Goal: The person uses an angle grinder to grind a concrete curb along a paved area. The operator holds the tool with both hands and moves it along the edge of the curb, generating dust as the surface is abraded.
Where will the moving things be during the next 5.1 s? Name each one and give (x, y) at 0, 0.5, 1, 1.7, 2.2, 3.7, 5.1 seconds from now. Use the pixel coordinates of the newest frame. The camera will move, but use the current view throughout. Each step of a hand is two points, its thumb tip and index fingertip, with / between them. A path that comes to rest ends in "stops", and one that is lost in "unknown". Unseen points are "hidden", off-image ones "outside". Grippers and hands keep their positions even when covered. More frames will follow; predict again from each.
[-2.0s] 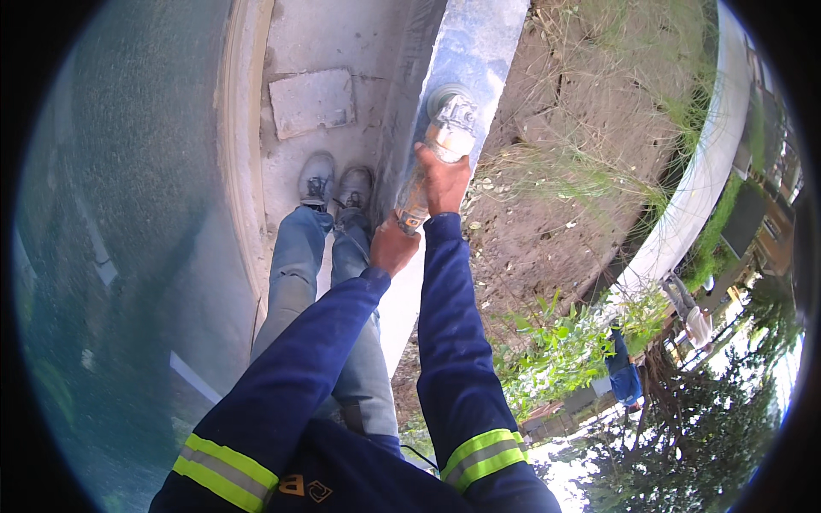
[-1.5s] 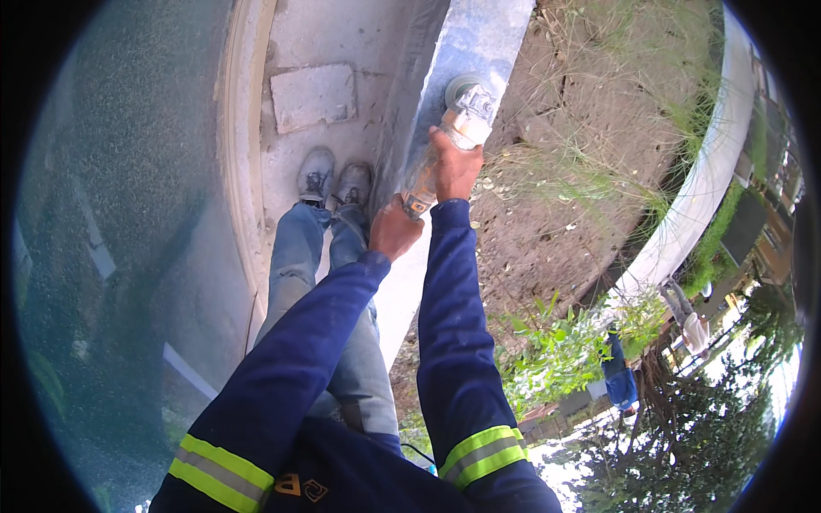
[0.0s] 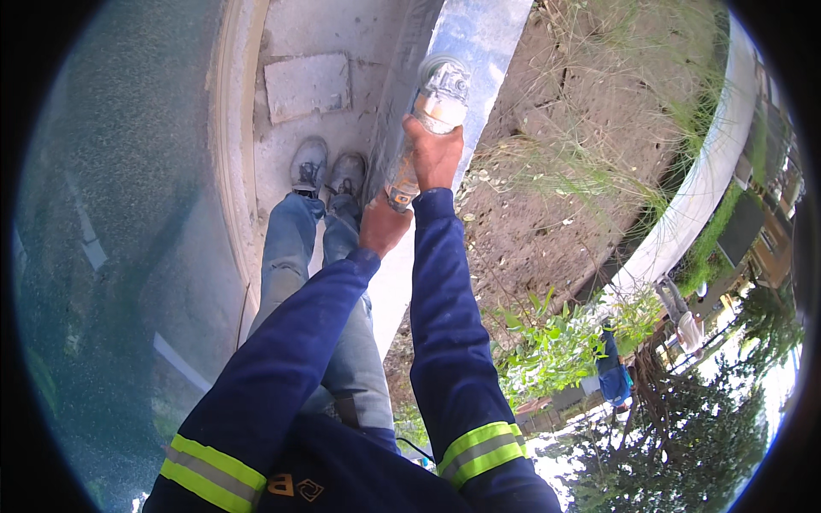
dusty orange angle grinder: (427, 131) (440, 127) (443, 117) (441, 117) (431, 105) (454, 101) (447, 122)
left hand: (407, 204)/(396, 188) (408, 200)/(397, 187) (407, 192)/(396, 178) (410, 192)/(397, 177) (407, 183)/(399, 171) (419, 177)/(408, 161) (299, 301)/(267, 273)
right hand: (409, 116)/(439, 117) (426, 110)/(448, 109) (425, 98)/(452, 100) (426, 97)/(449, 98) (411, 90)/(444, 96) (446, 78)/(461, 77) (445, 85)/(461, 84)

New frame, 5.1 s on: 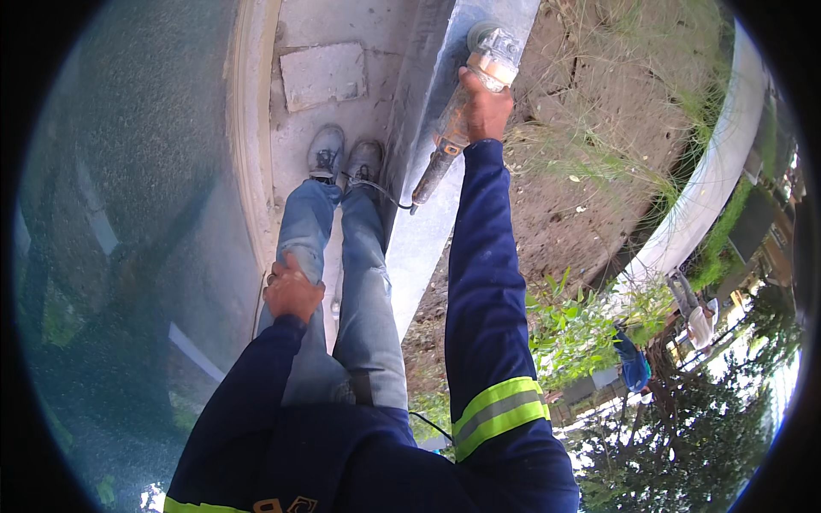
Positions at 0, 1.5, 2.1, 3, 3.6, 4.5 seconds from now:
dusty orange angle grinder: (464, 106) (456, 98) (457, 97) (473, 85) (470, 83) (460, 82)
right hand: (462, 71)/(477, 70) (449, 63)/(468, 62) (451, 61)/(470, 60) (470, 46)/(483, 45) (467, 46)/(482, 46) (453, 42)/(470, 43)

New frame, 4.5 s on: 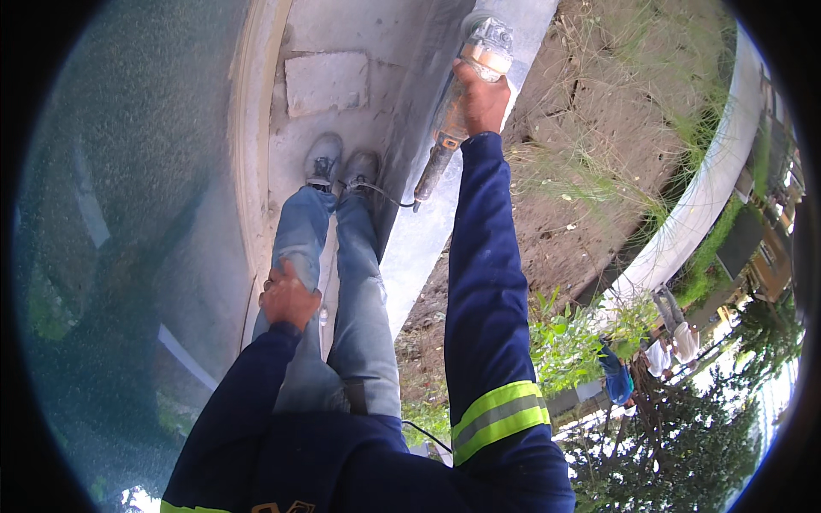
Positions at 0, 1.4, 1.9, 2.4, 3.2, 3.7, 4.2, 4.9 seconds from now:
dusty orange angle grinder: (463, 101) (473, 101) (465, 97) (465, 106) (475, 98) (472, 95) (476, 99) (468, 118)
right hand: (460, 62)/(476, 63) (473, 62)/(486, 62) (462, 58)/(474, 56) (463, 65)/(476, 63) (476, 56)/(486, 56) (472, 56)/(481, 55) (478, 62)/(489, 60) (470, 79)/(481, 76)

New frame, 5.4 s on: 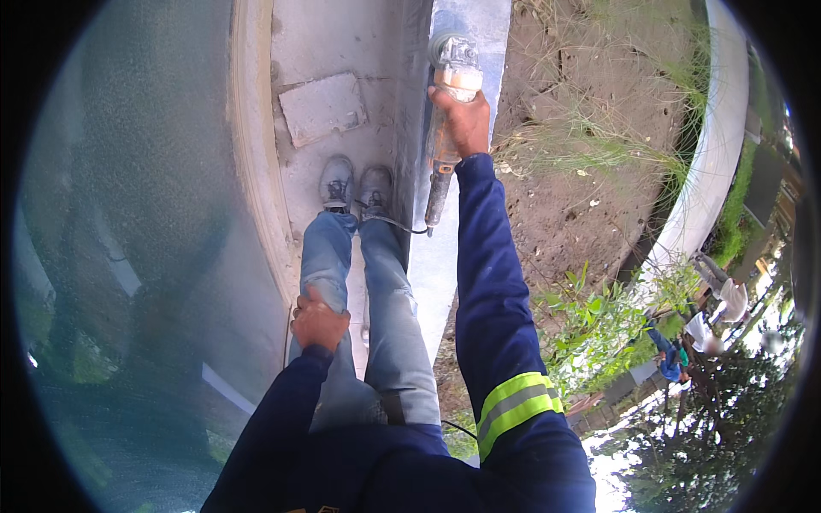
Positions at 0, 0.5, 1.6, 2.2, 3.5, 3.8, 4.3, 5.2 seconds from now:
dusty orange angle grinder: (450, 122) (459, 121) (454, 133) (455, 130) (458, 112) (461, 131) (469, 116) (469, 144)
right hand: (433, 89)/(454, 87) (449, 85)/(467, 86) (441, 105)/(457, 101) (438, 95)/(458, 90) (444, 76)/(458, 69) (448, 91)/(463, 84) (460, 76)/(475, 70) (461, 108)/(476, 101)

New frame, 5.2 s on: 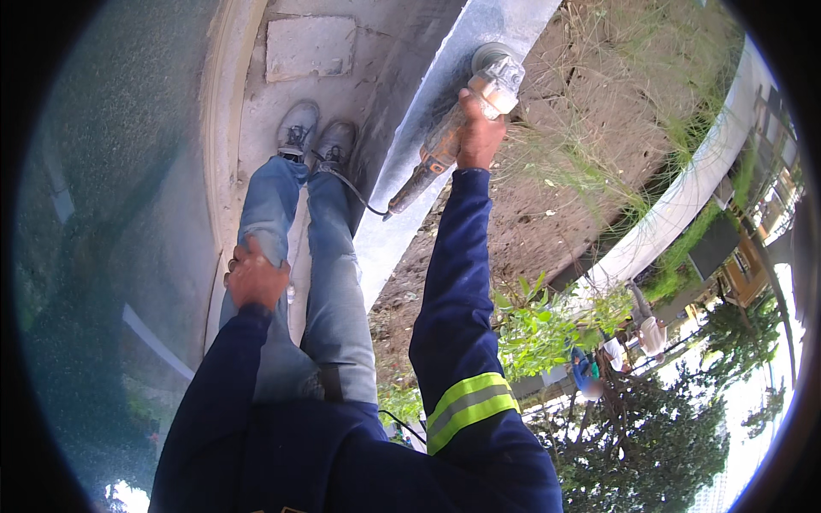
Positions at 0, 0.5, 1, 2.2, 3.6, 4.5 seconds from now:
dusty orange angle grinder: (458, 126) (449, 119) (434, 117) (438, 131) (452, 128) (444, 113)
right hand: (465, 89)/(478, 86) (453, 83)/(467, 86) (429, 84)/(450, 90) (435, 98)/(452, 96) (452, 94)/(466, 92) (443, 76)/(459, 76)

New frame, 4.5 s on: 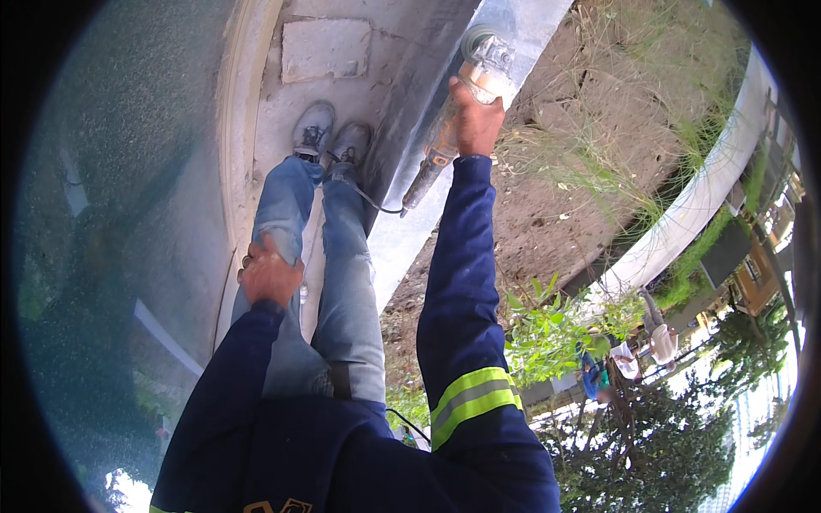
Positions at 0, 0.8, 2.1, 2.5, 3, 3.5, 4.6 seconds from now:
dusty orange angle grinder: (458, 114) (456, 121) (469, 104) (466, 139) (470, 104) (437, 138) (413, 121)
left hand: (295, 263)/(262, 236) (295, 262)/(262, 233) (294, 263)/(261, 237) (293, 260)/(261, 237) (292, 259)/(260, 234) (283, 253)/(251, 222) (373, 185)/(362, 171)
right hand: (457, 78)/(473, 78) (452, 85)/(470, 85) (470, 65)/(482, 67) (472, 104)/(481, 107) (474, 69)/(486, 76) (430, 110)/(446, 110) (430, 94)/(438, 110)

